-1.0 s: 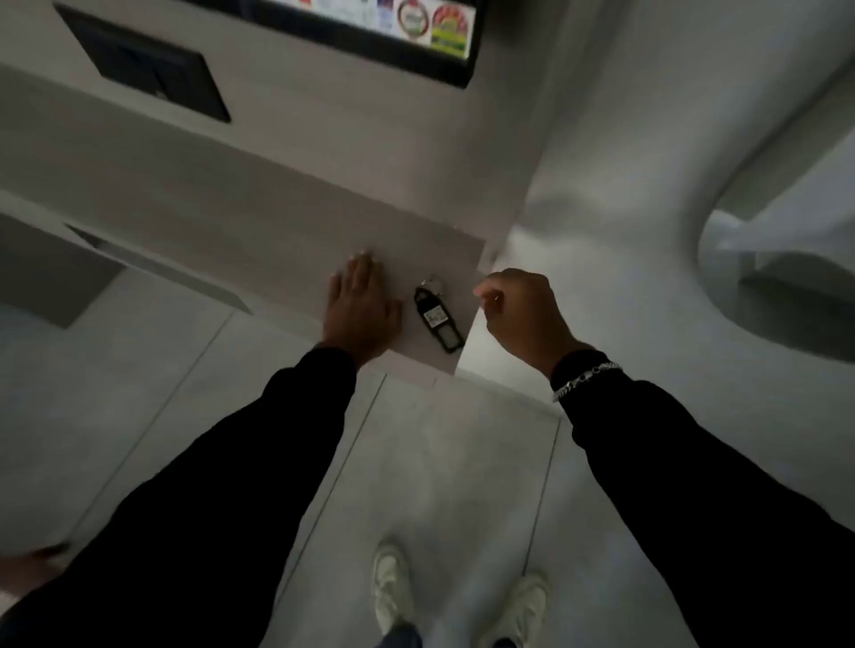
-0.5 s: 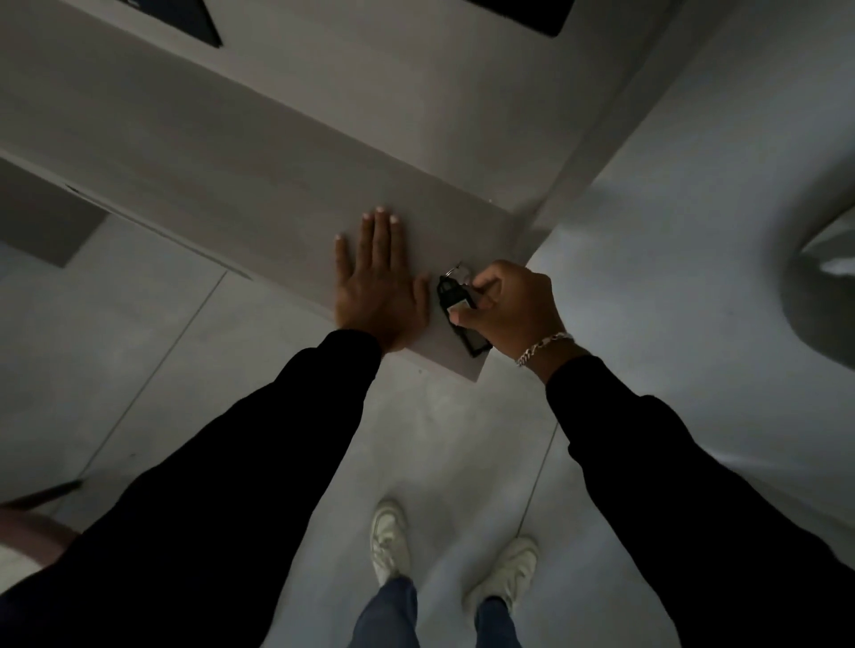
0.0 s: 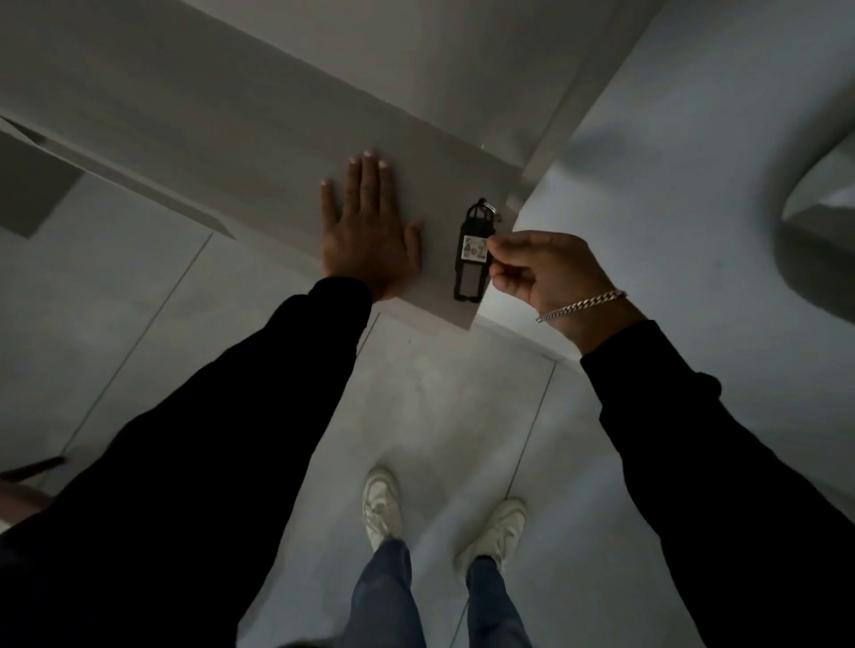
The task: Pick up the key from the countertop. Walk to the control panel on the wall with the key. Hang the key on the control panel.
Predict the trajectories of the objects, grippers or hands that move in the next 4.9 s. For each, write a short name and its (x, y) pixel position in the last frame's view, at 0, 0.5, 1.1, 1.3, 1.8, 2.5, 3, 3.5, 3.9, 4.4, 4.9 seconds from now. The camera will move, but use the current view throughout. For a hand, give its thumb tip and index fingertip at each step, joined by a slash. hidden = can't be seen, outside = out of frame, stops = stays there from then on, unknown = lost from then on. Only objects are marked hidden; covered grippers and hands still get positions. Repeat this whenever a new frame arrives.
black key fob with white label: (474, 250) (722, 393) outside outside outside hidden hidden hidden hidden hidden hidden
left hand: (415, 221)/(376, 167) (476, 291)/(455, 234) outside outside outside unknown
right hand: (486, 249)/(490, 248) (732, 377)/(732, 377) outside outside outside unknown

